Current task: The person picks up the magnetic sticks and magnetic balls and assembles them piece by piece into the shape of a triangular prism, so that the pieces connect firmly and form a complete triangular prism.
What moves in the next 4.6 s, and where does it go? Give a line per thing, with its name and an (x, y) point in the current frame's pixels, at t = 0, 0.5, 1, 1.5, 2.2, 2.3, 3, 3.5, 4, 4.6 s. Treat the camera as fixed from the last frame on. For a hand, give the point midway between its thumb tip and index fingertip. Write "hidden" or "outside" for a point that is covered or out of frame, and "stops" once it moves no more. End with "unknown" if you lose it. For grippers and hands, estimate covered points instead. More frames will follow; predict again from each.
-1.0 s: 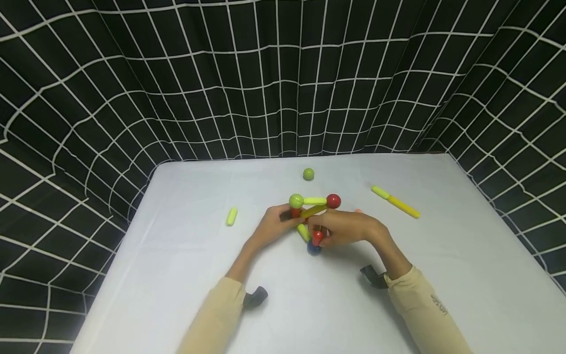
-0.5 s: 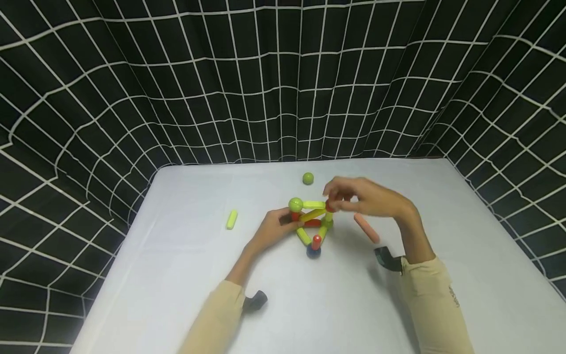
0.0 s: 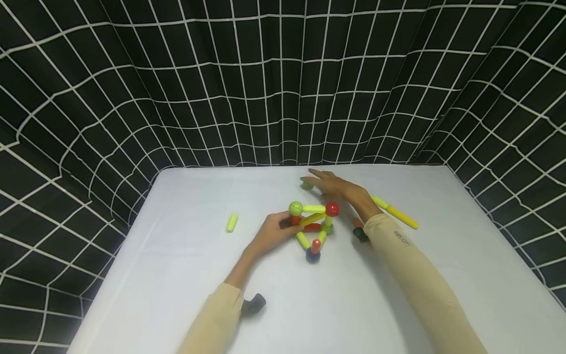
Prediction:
green magnetic ball: (308, 184) (332, 191) (348, 196) (317, 236) stops
short lime magnetic stick: (379, 202) (379, 202) (379, 202) (379, 202) (379, 202) (379, 202) (373, 196) (334, 218) (327, 222) (325, 222)
right hand: (320, 191) (334, 194) (349, 204) (321, 245) (374, 190) (381, 193) (381, 199) (343, 220) (334, 225) (329, 221)

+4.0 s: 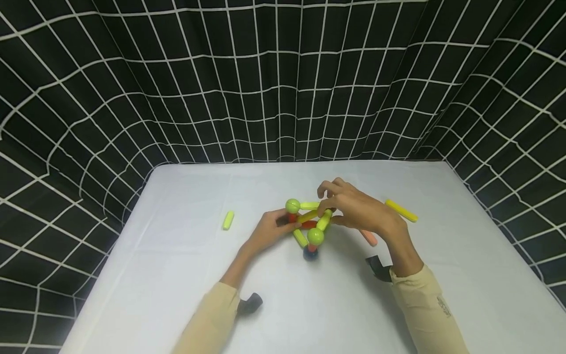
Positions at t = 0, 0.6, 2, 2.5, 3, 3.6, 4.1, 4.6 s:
magnetic stick-and-ball prism frame: (310, 224) (310, 224) (311, 223) (312, 222) (307, 206) stops
green magnetic ball: (316, 236) (316, 236) (316, 236) (319, 236) (327, 199) stops
short lime magnetic stick: (325, 220) (323, 220) (323, 220) (323, 219) (312, 190) stops
short lime magnetic stick: (228, 220) (228, 220) (300, 221) (305, 222) (310, 205) stops
long salmon magnetic stick: (368, 236) (368, 236) (368, 236) (368, 236) (345, 230) (315, 222) (299, 215) (298, 215)
short red magnetic stick: (312, 248) (312, 248) (312, 248) (314, 247) (323, 211) stops

